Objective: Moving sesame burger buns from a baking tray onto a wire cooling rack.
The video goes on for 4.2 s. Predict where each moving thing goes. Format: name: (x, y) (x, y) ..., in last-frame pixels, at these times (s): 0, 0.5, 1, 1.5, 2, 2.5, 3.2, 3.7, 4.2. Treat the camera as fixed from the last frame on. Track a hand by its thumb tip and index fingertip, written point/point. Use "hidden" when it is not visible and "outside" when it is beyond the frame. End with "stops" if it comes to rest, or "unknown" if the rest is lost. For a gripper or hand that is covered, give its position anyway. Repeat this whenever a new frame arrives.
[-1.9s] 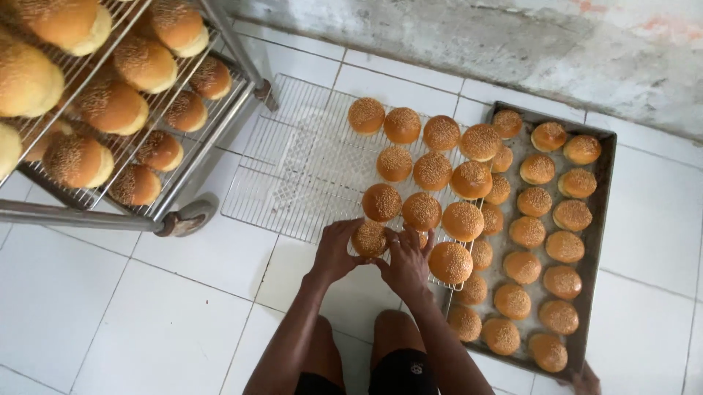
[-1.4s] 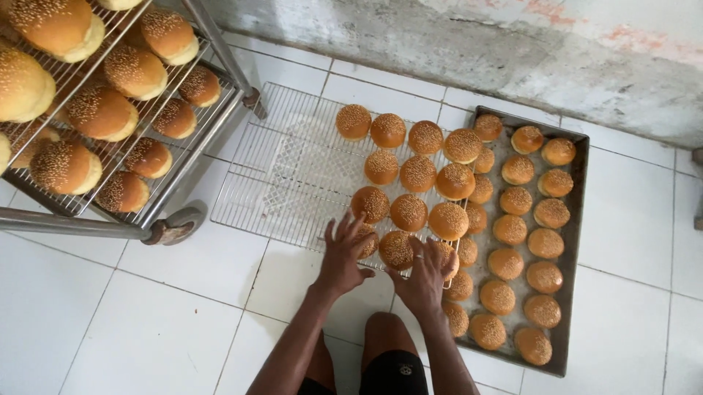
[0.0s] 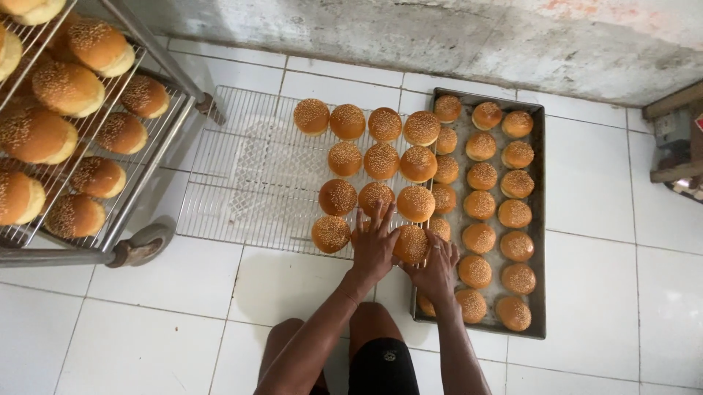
left hand: (398, 253)/(403, 227) (403, 265)/(402, 228) (395, 307)/(375, 261) (397, 357)/(377, 305) outside/(413, 373) outside (433, 365)/(428, 327) (417, 335)/(428, 304) (417, 319)/(428, 295)
right hand: (400, 265)/(429, 229) (398, 266)/(432, 233) (408, 289)/(449, 263) (415, 337)/(458, 310) outside/(487, 380) outside (433, 344)/(460, 328) (428, 330)/(455, 314) (425, 324)/(455, 307)

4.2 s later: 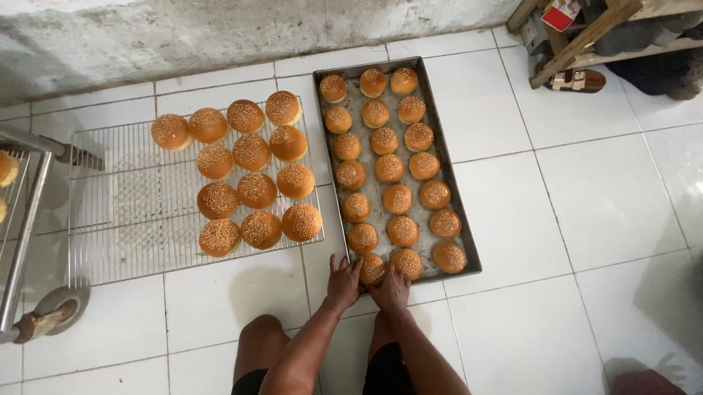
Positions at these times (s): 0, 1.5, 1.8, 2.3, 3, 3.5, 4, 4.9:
sesame burger bun: (371, 270) (355, 292) (318, 320) (224, 377) (174, 370) (167, 261) (170, 175) (176, 163)
left hand: (358, 283)/(361, 257) (365, 331)/(339, 280) (326, 368)/(295, 319) outside/(182, 393) outside/(120, 387) (163, 293)/(125, 267) (167, 194)/(137, 169) (177, 181)/(147, 160)
right hand: (368, 285)/(391, 259) (359, 328)/(377, 284) (321, 362)/(340, 309) outside/(238, 365) outside/(177, 354) (170, 293)/(174, 247) (158, 196)/(179, 162) (166, 184)/(182, 155)

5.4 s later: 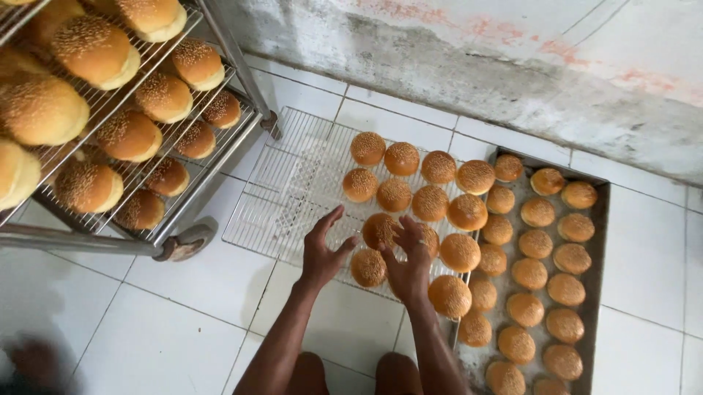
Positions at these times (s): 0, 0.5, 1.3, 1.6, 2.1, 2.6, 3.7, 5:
sesame burger bun: (475, 329) (475, 329) (475, 329) (475, 329) (475, 329) (475, 329) (473, 333) outside
left hand: (358, 239)/(340, 206) (385, 366)/(369, 316) outside outside outside outside (448, 328)/(462, 312) outside/(485, 388)
right hand: (382, 247)/(406, 218) (412, 366)/(452, 329) outside outside outside outside (466, 349)/(486, 325) outside

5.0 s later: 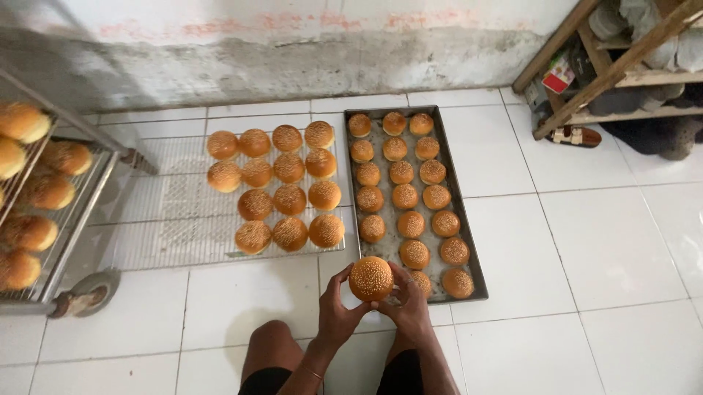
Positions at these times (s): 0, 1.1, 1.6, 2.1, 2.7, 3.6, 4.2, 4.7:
sesame burger bun: (370, 279) (263, 312) (219, 242) (212, 203) (216, 204) stops
left hand: (380, 304)/(350, 265) (276, 336)/(234, 308) (233, 262)/(191, 240) (224, 220)/(190, 201) (228, 226)/(194, 201) (308, 288)/(278, 246) (398, 323)/(383, 283) (411, 317)/(399, 276)
right hand: (371, 304)/(388, 264) (269, 343)/(277, 290) (227, 268)/(235, 221) (215, 226)/(223, 191) (223, 221)/(228, 193) (305, 280)/(323, 242) (396, 319)/(418, 289) (409, 299)/(433, 280)

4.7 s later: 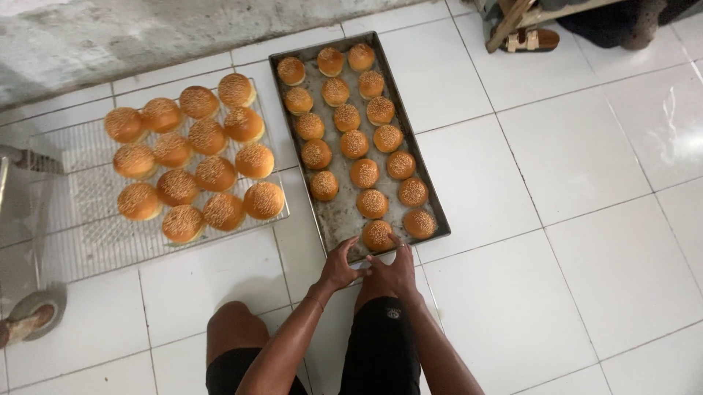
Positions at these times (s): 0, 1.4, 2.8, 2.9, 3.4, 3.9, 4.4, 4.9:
sesame burger bun: (378, 235) (372, 238) (225, 311) (210, 311) (147, 274) (138, 244) (138, 234) (138, 243)
left hand: (373, 274)/(358, 235) (371, 263)/(355, 225) (239, 335)/(193, 309) (225, 335)/(179, 311) (160, 291)/(123, 277) (150, 260)/(122, 244) (155, 248)/(119, 230) (155, 252)/(105, 240)
right hand: (368, 258)/(392, 234) (368, 262)/(391, 227) (239, 344)/(244, 277) (220, 345)/(226, 278) (159, 295)/(169, 249) (148, 266)/(163, 234) (152, 260)/(164, 228) (161, 263)/(169, 236)

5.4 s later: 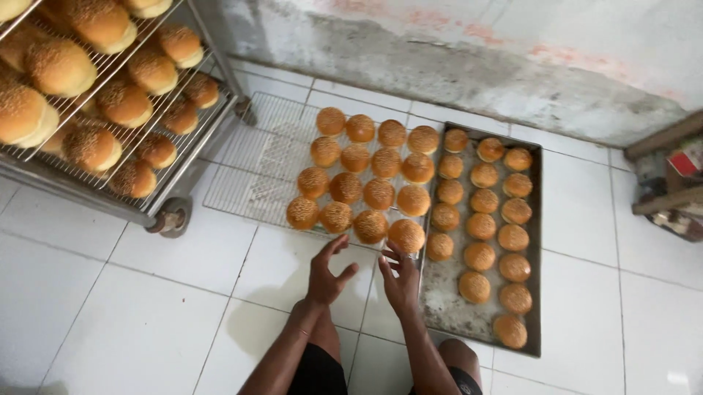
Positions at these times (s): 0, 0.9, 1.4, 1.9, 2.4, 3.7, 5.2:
sesame burger bun: (475, 287) (475, 287) (475, 287) (471, 288) (472, 291) (407, 332) (306, 217)
left hand: (359, 265)/(346, 234) (464, 332)/(453, 286) (469, 323)/(457, 279) (457, 315)/(446, 274) (447, 311)/(453, 282) (399, 358)/(386, 309) (309, 241)/(284, 204)
right hand: (382, 258)/(390, 243) (475, 323)/(494, 313) (467, 308)/(494, 298) (469, 307)/(493, 287) (463, 303)/(493, 291) (401, 357)/(433, 320) (311, 240)/(331, 205)

